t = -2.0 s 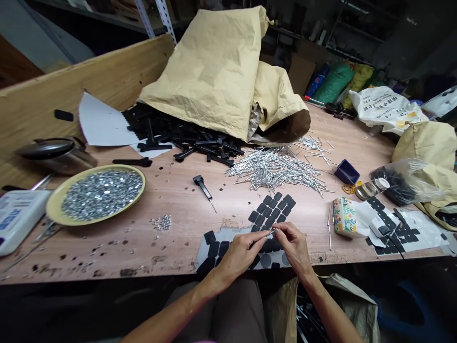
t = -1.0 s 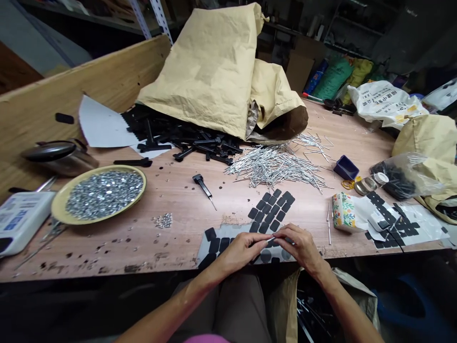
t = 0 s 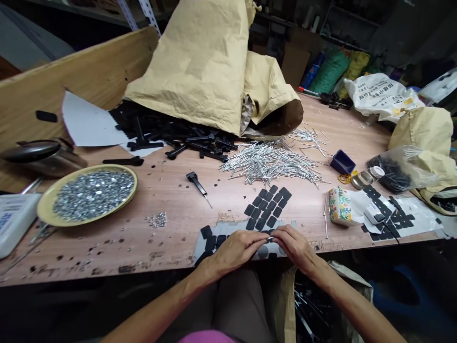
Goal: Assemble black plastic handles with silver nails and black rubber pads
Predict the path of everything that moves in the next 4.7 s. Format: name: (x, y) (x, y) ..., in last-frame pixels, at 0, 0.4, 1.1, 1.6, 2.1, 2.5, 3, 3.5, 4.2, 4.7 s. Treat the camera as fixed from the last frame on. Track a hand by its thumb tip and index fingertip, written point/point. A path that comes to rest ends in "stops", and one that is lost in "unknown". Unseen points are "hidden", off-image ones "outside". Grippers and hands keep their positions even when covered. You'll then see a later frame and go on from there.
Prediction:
black plastic handle with silver nail: (263, 240) (263, 245) (267, 232) (267, 226) (265, 223) (267, 227) (271, 224) (271, 232) (271, 224) (269, 226)
left hand: (265, 241)/(275, 240) (266, 244)/(272, 249) (264, 236)/(273, 230) (266, 231)/(275, 224) (272, 222)/(275, 223) (274, 225)/(277, 230) (269, 228)/(274, 219) (275, 230)/(280, 235) (278, 225)/(283, 224) (273, 227)/(279, 225)
right hand: (275, 240)/(267, 236) (275, 246)/(265, 243) (276, 225)/(274, 239) (276, 218)/(274, 234) (280, 215)/(273, 212) (276, 220)/(272, 222) (278, 221)/(276, 224) (280, 226)/(276, 227) (287, 215)/(281, 217) (284, 219)/(280, 218)

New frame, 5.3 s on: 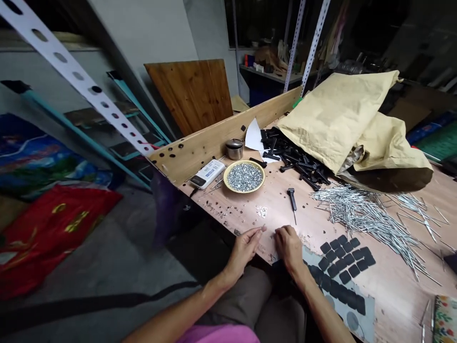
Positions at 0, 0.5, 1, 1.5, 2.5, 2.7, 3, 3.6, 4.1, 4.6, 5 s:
black plastic handle with silver nail: (256, 232) (243, 220) (250, 221) (272, 232) (295, 254) (301, 259) (304, 269) (319, 302) (306, 277) (305, 271) (305, 271)
left hand: (265, 230)/(267, 228) (247, 217)/(253, 217) (255, 219)/(259, 217) (276, 232)/(283, 227) (300, 260)/(303, 252) (305, 267)/(306, 260) (311, 277)/(305, 266) (319, 304)/(324, 303) (298, 278)/(311, 278) (295, 270)/(308, 271) (306, 274)/(316, 275)
right hand: (279, 232)/(274, 235) (271, 211)/(267, 210) (269, 211)/(267, 214) (282, 224)/(282, 228) (308, 257)/(300, 251) (311, 264)/(301, 257) (314, 276)/(309, 268) (329, 303)/(323, 301) (314, 281)/(309, 282) (314, 269)/(314, 286) (315, 269)/(313, 275)

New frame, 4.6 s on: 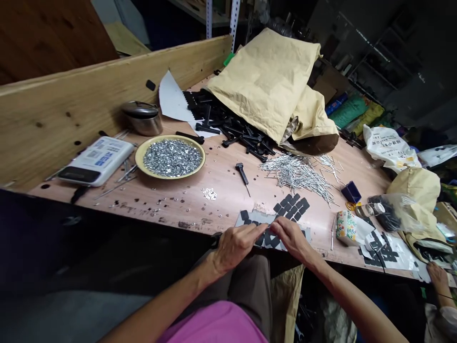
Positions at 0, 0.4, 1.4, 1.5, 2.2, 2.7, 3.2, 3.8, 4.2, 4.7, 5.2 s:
black plastic handle with silver nail: (264, 228) (264, 228) (209, 213) (203, 212) (219, 210) (242, 214) (245, 215) (244, 227) (249, 228) (254, 224) (259, 226)
left hand: (256, 230)/(267, 227) (266, 229)/(273, 227) (214, 189)/(217, 187) (208, 189)/(212, 186) (229, 204)/(230, 201) (248, 212)/(251, 210) (250, 216)/(253, 209) (255, 226)/(262, 223) stops
right hand: (271, 223)/(272, 236) (272, 223)/(271, 228) (256, 216)/(251, 216) (253, 210)/(248, 210) (251, 198)/(247, 200) (252, 205)/(258, 202) (256, 213)/(252, 211) (260, 219)/(256, 219) (264, 225)/(257, 224) (265, 222)/(259, 221) (268, 223)/(264, 225)

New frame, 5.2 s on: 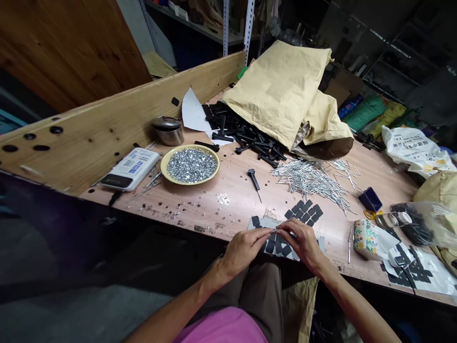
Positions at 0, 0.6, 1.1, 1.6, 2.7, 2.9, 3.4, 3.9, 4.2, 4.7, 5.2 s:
black plastic handle with silver nail: (269, 233) (270, 231) (268, 232) (271, 235) (211, 213) (209, 208) (203, 215) (236, 215) (239, 232) (233, 212) (205, 196)
left hand: (268, 235)/(275, 231) (265, 234)/(273, 229) (269, 233)/(274, 235) (269, 240)/(276, 238) (213, 208)/(218, 208) (213, 207)/(216, 204) (210, 198)/(214, 201) (239, 201)/(231, 178) (244, 209)/(240, 199) (229, 193)/(218, 182) (198, 185)/(174, 168)
right hand: (278, 231)/(275, 233) (277, 228)/(275, 231) (276, 232)/(271, 232) (276, 234)/(278, 242) (238, 220)/(235, 218) (235, 205)/(232, 206) (229, 202)/(228, 204) (246, 205)/(234, 208) (258, 202)/(251, 201) (255, 212)/(241, 218) (248, 218)/(248, 216)

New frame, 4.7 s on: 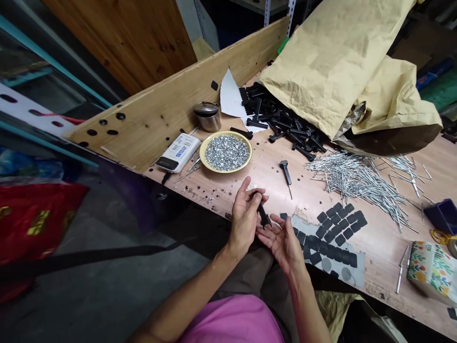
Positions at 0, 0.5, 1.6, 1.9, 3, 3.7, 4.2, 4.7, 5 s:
black plastic handle with silver nail: (263, 213) (234, 200) (200, 215) (254, 208) (285, 213) stops
black plastic handle with silver nail: (286, 172) (286, 172) (286, 172) (288, 173) (240, 215) (239, 209) (261, 220) (268, 225) (269, 226)
left hand: (260, 192)/(250, 178) (228, 187)/(205, 163) (203, 205)/(212, 199) (263, 208)/(262, 197) (246, 213)/(247, 212) (244, 209)/(245, 206) (268, 221)/(272, 215) (276, 230)/(279, 221) (278, 233)/(280, 223)
right hand: (286, 215)/(271, 218) (278, 221)/(278, 217) (236, 177)/(231, 173) (290, 189)/(291, 194) (263, 193)/(260, 195) (261, 195)/(258, 197) (274, 213)/(280, 208) (281, 225)/(278, 221) (283, 228)/(276, 220)

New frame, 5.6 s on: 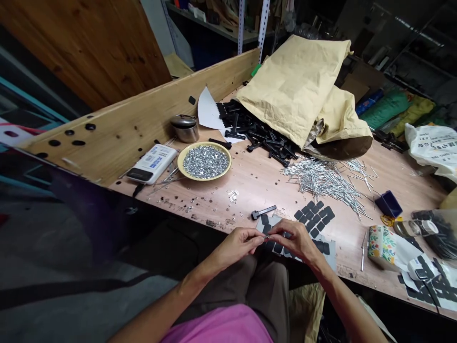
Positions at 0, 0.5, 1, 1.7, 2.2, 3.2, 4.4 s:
black plastic handle with silver nail: (260, 238) (264, 244) (270, 247) (273, 247) (275, 244) (279, 238) (281, 240)
left hand: (266, 240)/(266, 243) (267, 243)/(271, 249) (274, 246)/(273, 253) (273, 247)/(278, 248) (276, 244)/(279, 246) (278, 238)/(282, 240) (281, 240)/(283, 247)
right hand: (269, 238)/(266, 239) (273, 244)/(269, 245) (279, 247)/(273, 247) (280, 248)/(275, 247) (285, 246)/(278, 244) (284, 239)/(280, 232) (286, 230)/(285, 241)

